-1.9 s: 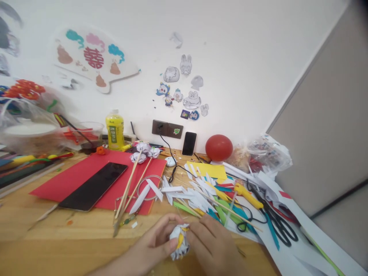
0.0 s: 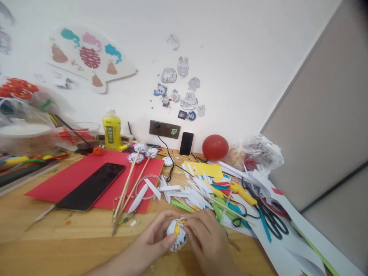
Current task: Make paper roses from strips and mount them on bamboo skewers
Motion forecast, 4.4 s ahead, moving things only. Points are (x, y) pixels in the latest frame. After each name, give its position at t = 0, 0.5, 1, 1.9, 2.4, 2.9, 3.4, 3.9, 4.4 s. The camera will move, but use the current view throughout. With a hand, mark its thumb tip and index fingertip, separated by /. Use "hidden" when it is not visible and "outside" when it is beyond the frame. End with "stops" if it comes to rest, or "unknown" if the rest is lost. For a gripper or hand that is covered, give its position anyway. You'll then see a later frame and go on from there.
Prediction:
right hand: (190, 225)/(185, 231) (190, 227)/(185, 233) (186, 227)/(185, 234) (188, 229)/(186, 233) (189, 225)/(188, 232) (191, 223)/(186, 225) (190, 228)/(183, 226) (189, 224)/(186, 232) (192, 224)/(187, 223)

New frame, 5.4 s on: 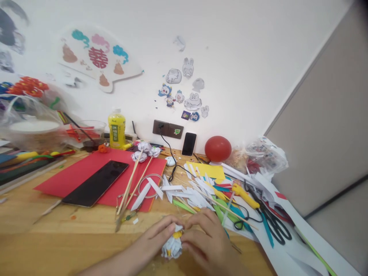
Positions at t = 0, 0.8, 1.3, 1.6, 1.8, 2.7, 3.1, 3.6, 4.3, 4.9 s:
left hand: (177, 227)/(183, 232) (180, 226)/(183, 233) (182, 226)/(183, 231) (180, 225)/(182, 231) (179, 225)/(183, 232) (183, 229)/(184, 240) (177, 220)/(177, 235) (178, 223)/(179, 239) (174, 217)/(177, 227) (177, 223)/(178, 235)
right hand: (186, 237)/(185, 243) (185, 242)/(181, 240) (186, 238)/(184, 239) (184, 234)/(180, 236) (183, 235)/(179, 234) (181, 234)/(183, 243) (183, 242)/(183, 242) (183, 237)/(183, 243) (184, 233)/(180, 230) (183, 234)/(179, 241)

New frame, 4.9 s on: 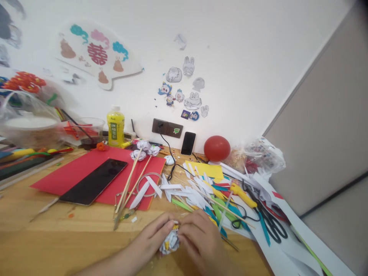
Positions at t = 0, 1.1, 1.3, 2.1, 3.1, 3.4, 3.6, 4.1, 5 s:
left hand: (176, 222)/(177, 233) (176, 215)/(174, 231) (174, 212)/(174, 232) (177, 213)/(177, 235) (177, 217)/(177, 235) (177, 215)/(177, 234) (177, 216)/(177, 233) (174, 212)/(174, 237) (174, 211)/(174, 235)
right hand: (182, 232)/(178, 239) (184, 228)/(181, 231) (182, 230)/(179, 234) (173, 248)/(174, 249) (173, 251)/(176, 253) (173, 251)/(177, 252) (173, 248)/(175, 252) (176, 245)/(176, 248) (174, 243)/(173, 246)

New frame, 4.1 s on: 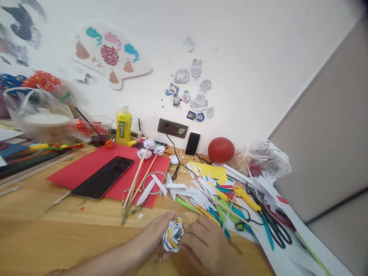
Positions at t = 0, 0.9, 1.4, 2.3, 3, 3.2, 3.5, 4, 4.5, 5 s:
white and yellow paper rose: (173, 235) (173, 234) (173, 235) (172, 233) (170, 242) (170, 241) (170, 237) (173, 219) (176, 213) (176, 224)
left hand: (180, 210)/(179, 234) (179, 210)/(179, 233) (180, 210)/(179, 233) (177, 206)/(179, 228) (180, 210)/(180, 231) (179, 209)/(180, 229) (177, 206)/(178, 228) (172, 200)/(180, 210) (182, 225)/(178, 201) (184, 233)/(181, 212)
right hand: (182, 242)/(181, 245) (180, 240)/(178, 243) (179, 240)/(179, 247) (190, 231)/(187, 235) (179, 244)/(178, 249) (179, 244)/(176, 245) (179, 249)/(173, 245) (173, 233)/(175, 210) (190, 228)/(185, 205) (185, 229)/(190, 224)

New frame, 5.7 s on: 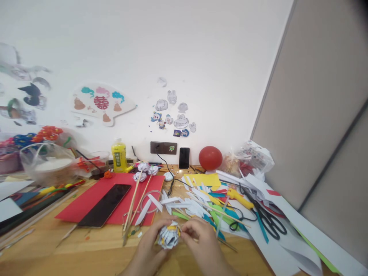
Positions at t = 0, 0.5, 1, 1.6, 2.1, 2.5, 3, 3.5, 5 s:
white and yellow paper rose: (169, 235) (170, 236) (170, 235) (169, 236) (171, 240) stops
left hand: (170, 242)/(171, 226) (167, 243)/(171, 227) (168, 240)/(171, 224) (164, 241)/(170, 227) (168, 242)/(173, 232) (172, 244)/(174, 232) (171, 247)/(174, 234) (170, 247)/(172, 233) (164, 260)/(178, 226)
right hand: (185, 234)/(181, 236) (187, 232)/(182, 238) (187, 231)/(183, 235) (185, 231)/(183, 236) (184, 232)/(181, 242) (185, 237)/(182, 241) (185, 234)/(183, 242) (182, 234)/(181, 239) (181, 243)/(182, 245)

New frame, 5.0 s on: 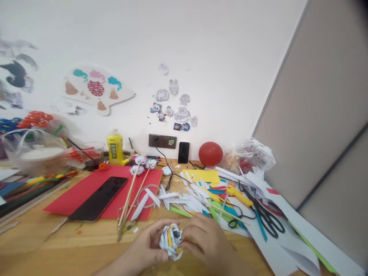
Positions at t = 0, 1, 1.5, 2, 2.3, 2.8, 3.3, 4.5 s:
left hand: (162, 260)/(177, 223) (165, 262)/(178, 226) (168, 258)/(178, 226) (166, 258)/(178, 226) (165, 261)/(177, 227) (165, 262)/(177, 225) (164, 266)/(177, 226) (166, 270)/(179, 229)

